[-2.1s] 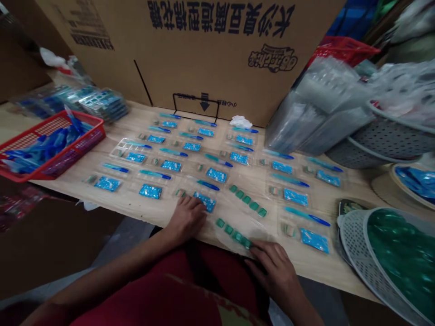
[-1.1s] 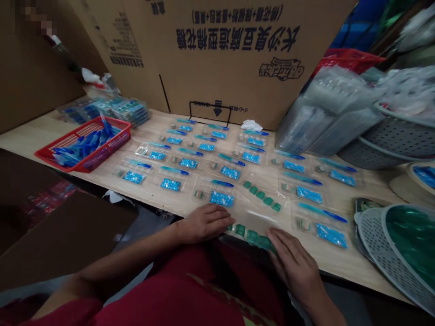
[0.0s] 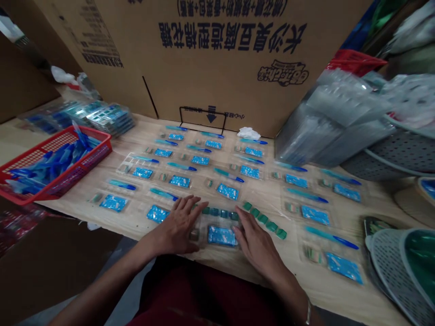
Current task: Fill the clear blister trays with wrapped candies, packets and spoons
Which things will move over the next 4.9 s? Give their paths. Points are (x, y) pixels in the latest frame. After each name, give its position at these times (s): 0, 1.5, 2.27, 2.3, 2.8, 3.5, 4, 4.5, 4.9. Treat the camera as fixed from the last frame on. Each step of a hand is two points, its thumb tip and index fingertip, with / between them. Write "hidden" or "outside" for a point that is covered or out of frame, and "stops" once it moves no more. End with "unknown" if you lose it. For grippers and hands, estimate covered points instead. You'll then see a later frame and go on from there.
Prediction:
clear blister lid with five green candies: (222, 214) (222, 230) (221, 230) (221, 230) (221, 230) (221, 230) (221, 230) hidden hidden
clear blister lid with five green candies: (264, 219) (264, 217) (269, 211) (269, 210) (225, 176) (226, 187) (235, 200) (225, 229) (225, 230)
clear tray with blue packet and spoon: (219, 232) (225, 242) (225, 243) (225, 243) (225, 243) (225, 243) (225, 243) (228, 248) (228, 248)
clear tray with blue packet and spoon: (226, 187) (226, 187) (226, 187) (226, 187) (226, 187) (228, 197) (238, 213) (228, 241) (228, 242)
clear tray with blue packet and spoon: (248, 168) (248, 168) (248, 168) (248, 168) (248, 168) (248, 168) (248, 168) (249, 165) (254, 209)
left hand: (195, 248)/(208, 205) (221, 257)/(227, 212) (254, 211)/(265, 207) (253, 210)/(264, 206) (206, 173)/(210, 166) (204, 191)/(212, 177) (210, 208)/(212, 187) (216, 260)/(226, 223) (217, 262)/(231, 216)
right hand: (234, 227)/(232, 206) (265, 232)/(262, 233) (281, 238)/(281, 231) (284, 238)/(285, 229) (237, 180)/(244, 172) (240, 190)/(239, 180) (253, 208)/(253, 195) (245, 187)/(241, 177) (246, 167)/(241, 165)

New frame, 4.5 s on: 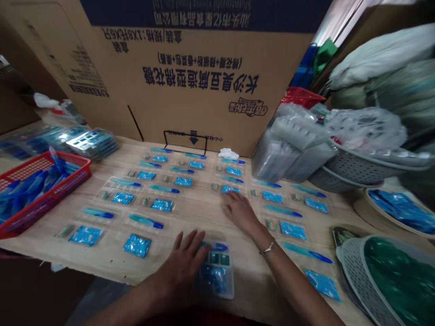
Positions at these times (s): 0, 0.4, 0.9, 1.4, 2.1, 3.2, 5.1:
clear blister lid with five green candies: (207, 257) (206, 258) (199, 258) (196, 267) (198, 266) (229, 162) (229, 162)
clear tray with blue packet and spoon: (211, 278) (210, 279) (202, 280) (196, 291) (198, 287) (230, 169) (230, 169)
clear tray with blue packet and spoon: (210, 270) (210, 271) (202, 273) (195, 285) (198, 283) (230, 166) (230, 166)
clear tray with blue packet and spoon: (229, 187) (210, 215) stops
clear tray with blue packet and spoon: (232, 168) (232, 168) (230, 192) stops
left hand: (198, 295)/(209, 250) (199, 297)/(214, 241) (188, 302)/(206, 243) (181, 309)/(199, 249) (182, 284)/(196, 249) (218, 228)/(218, 206) unknown
right hand: (227, 209)/(222, 199) (227, 189)/(223, 187) (223, 209)/(220, 206) (207, 277)/(209, 255) (201, 283)/(204, 249) (249, 176)/(249, 171) (299, 143)/(309, 127)

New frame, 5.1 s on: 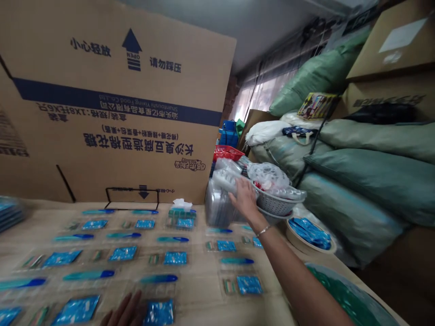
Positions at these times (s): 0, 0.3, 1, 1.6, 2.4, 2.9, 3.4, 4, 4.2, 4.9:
clear tray with blue packet and spoon: (243, 277) (243, 277) (243, 277) (243, 277) (243, 277) (243, 281) (234, 285) (231, 241) (224, 244) (224, 244)
clear tray with blue packet and spoon: (222, 241) (222, 241) (222, 241) (222, 241) (222, 241) (222, 241) (222, 241) (247, 239) (246, 243) (246, 243)
stack of clear blister lids: (230, 179) (231, 187) outside outside outside outside outside outside outside outside
single clear blister lid: hidden hidden hidden hidden hidden outside outside (246, 300) (225, 292) (225, 292)
right hand: (233, 194)/(236, 181) (234, 197)/(237, 182) outside outside outside outside outside (263, 324)/outside outside outside

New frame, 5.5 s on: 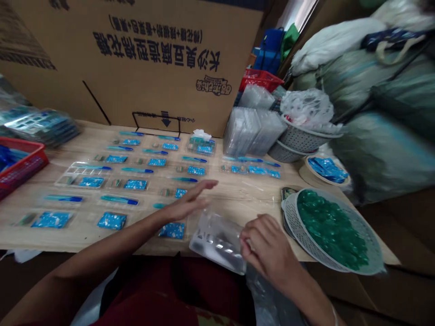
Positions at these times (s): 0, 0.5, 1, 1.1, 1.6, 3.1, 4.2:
stack of clear blister lids: (219, 244) (219, 244) (212, 239) (217, 238) (218, 239) (205, 220) (269, 108)
single clear blister lid: (223, 228) (230, 204) (235, 210) stops
single clear blister lid: hidden hidden hidden hidden hidden (230, 250) (227, 233)
left hand: (210, 201)/(217, 185) (217, 199)/(219, 186) (218, 226)/(227, 210) (215, 249)/(226, 224) (209, 261)/(228, 226) (198, 204)/(194, 197) (216, 233)/(227, 214)
right hand: (240, 235)/(237, 242) (240, 200)/(236, 198) (219, 264)/(227, 249) (219, 263)/(227, 252) (221, 261)/(228, 252) (240, 245)/(237, 227) (296, 171)/(299, 167)

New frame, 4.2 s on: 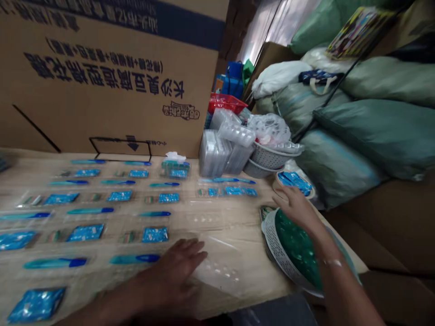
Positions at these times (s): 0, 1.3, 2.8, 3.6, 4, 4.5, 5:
handful of green wrapped candies: hidden (207, 259) hidden (196, 266) stops
green wrapped candy: hidden hidden (199, 253) (189, 245) (190, 220) stops
left hand: (193, 289)/(206, 257) (189, 319)/(193, 301) (203, 257)/(194, 255) (191, 243)/(182, 250) (186, 233)/(186, 218) (185, 223)/(190, 225) (183, 222)/(189, 224)
right hand: (270, 194)/(272, 188) (213, 251)/(207, 244) (203, 253)/(202, 253) (191, 251)/(194, 246) (192, 223)/(188, 222) (190, 222)/(189, 221) (204, 260)/(202, 268)

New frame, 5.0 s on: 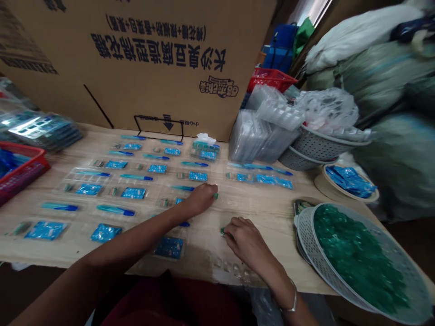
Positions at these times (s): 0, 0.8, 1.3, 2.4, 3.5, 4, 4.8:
green wrapped candy: hidden (218, 218) (214, 232) (211, 229) (212, 234) (213, 223) (222, 196)
left hand: (211, 197)/(216, 200) (221, 222)/(214, 219) (212, 236)/(211, 234) (212, 226)/(212, 227) (214, 237)/(202, 228) (208, 219)/(203, 210) (212, 220)/(218, 216)
right hand: (229, 234)/(226, 240) (222, 220)/(222, 226) (220, 235)/(220, 238) (223, 231)/(221, 236) (216, 237)/(217, 236) (220, 227)/(222, 224) (225, 197)/(219, 195)

